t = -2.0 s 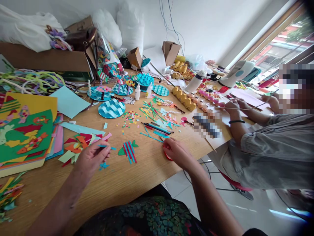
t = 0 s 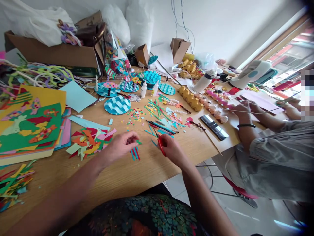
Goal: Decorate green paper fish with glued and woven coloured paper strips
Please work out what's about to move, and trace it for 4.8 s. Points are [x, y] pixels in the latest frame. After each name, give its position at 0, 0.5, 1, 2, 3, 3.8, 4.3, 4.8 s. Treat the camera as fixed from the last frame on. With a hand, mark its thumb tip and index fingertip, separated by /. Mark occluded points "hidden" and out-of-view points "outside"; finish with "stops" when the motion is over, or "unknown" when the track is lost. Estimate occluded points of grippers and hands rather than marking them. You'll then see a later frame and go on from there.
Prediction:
red-handled scissors: [160, 143] [162, 143] [128, 155] [113, 149] [119, 167] [120, 169] [120, 170] [118, 172]
small blue paper piece: hidden [108, 158] [100, 160] [104, 158] [97, 161] [99, 164] [96, 167] [92, 169]
left hand: [137, 144]/[138, 143] [105, 162]/[108, 164] [104, 161]/[100, 163] [104, 160]/[105, 163] [96, 164]/[98, 164] [98, 166]/[98, 169] [97, 169]/[94, 175] [90, 169]/[90, 174]
right hand: [158, 145]/[159, 145] [161, 142]/[161, 140] [118, 163]/[124, 158] [99, 157]/[111, 151] [113, 170]/[122, 168] [114, 172]/[123, 171] [114, 172]/[121, 172] [113, 175]/[121, 175]

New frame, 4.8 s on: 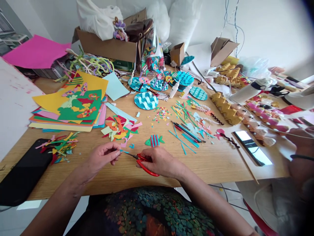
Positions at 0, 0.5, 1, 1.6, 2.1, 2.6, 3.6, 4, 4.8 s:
red-handled scissors: [142, 162] [139, 147] [136, 144] [136, 144] [138, 142] [131, 142] [135, 160] [136, 164] [135, 169]
small blue paper piece: [122, 151] [128, 151] [130, 149] [127, 146] [129, 145] [128, 147] [122, 142] [123, 146] [123, 150]
left hand: [122, 151]/[121, 156] [128, 151]/[126, 154] [131, 152]/[132, 153] [127, 146]/[126, 148] [127, 147]/[127, 147] [126, 149]/[127, 152] [121, 143]/[122, 149] [122, 147]/[123, 151] [123, 155]/[123, 157]
right hand: [138, 162]/[144, 165] [128, 154]/[136, 149] [133, 148]/[135, 145] [128, 148]/[134, 145] [129, 146]/[135, 143] [130, 146]/[133, 145] [131, 159]/[138, 162] [132, 162]/[137, 166] [131, 169]/[137, 172]

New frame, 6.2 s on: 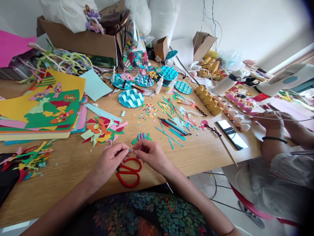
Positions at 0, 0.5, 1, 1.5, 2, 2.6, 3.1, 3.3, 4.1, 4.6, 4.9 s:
small blue paper piece: [130, 150] [132, 146] [133, 145] [134, 142] [133, 142] [134, 137] [138, 137] [138, 137] [137, 138] [136, 138] hidden
left hand: [128, 151]/[129, 157] [131, 146]/[130, 153] [131, 146]/[130, 152] [131, 143]/[134, 144] [131, 143]/[131, 146] [134, 139]/[132, 142] [129, 144]/[135, 145] [127, 145]/[135, 145] [127, 143]/[136, 141] [130, 143]/[137, 141] [131, 143]/[137, 141]
right hand: [134, 151]/[134, 151] [134, 149]/[134, 150] [135, 150]/[134, 150] [136, 147]/[136, 148] [138, 144]/[136, 145] [136, 139]/[136, 140] [141, 136]/[140, 138] stops

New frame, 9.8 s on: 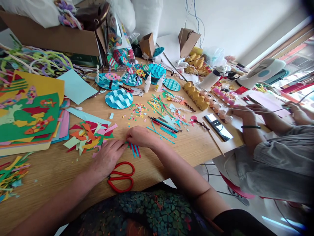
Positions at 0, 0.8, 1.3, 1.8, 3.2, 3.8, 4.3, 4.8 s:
right hand: [130, 139]/[129, 141] [130, 138]/[129, 141] [129, 137]/[128, 139] [140, 135]/[137, 139] [129, 137]/[127, 139] stops

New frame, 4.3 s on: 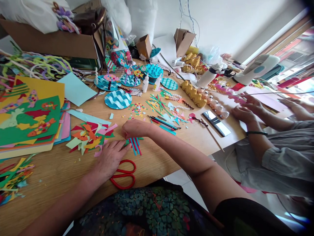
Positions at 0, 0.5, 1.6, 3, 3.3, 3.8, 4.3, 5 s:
left hand: [123, 150]/[130, 145] [123, 150]/[130, 146] [122, 151]/[131, 145] [120, 150]/[129, 144] [121, 151]/[128, 146] [120, 151]/[128, 147] [118, 152]/[128, 149] [96, 148]/[98, 149]
right hand: [129, 137]/[126, 138] [130, 137]/[127, 139] [130, 137]/[128, 139] [132, 137]/[129, 139] [131, 137]/[128, 140] [130, 137]/[127, 140] [144, 137]/[141, 139] [157, 150]/[155, 152]

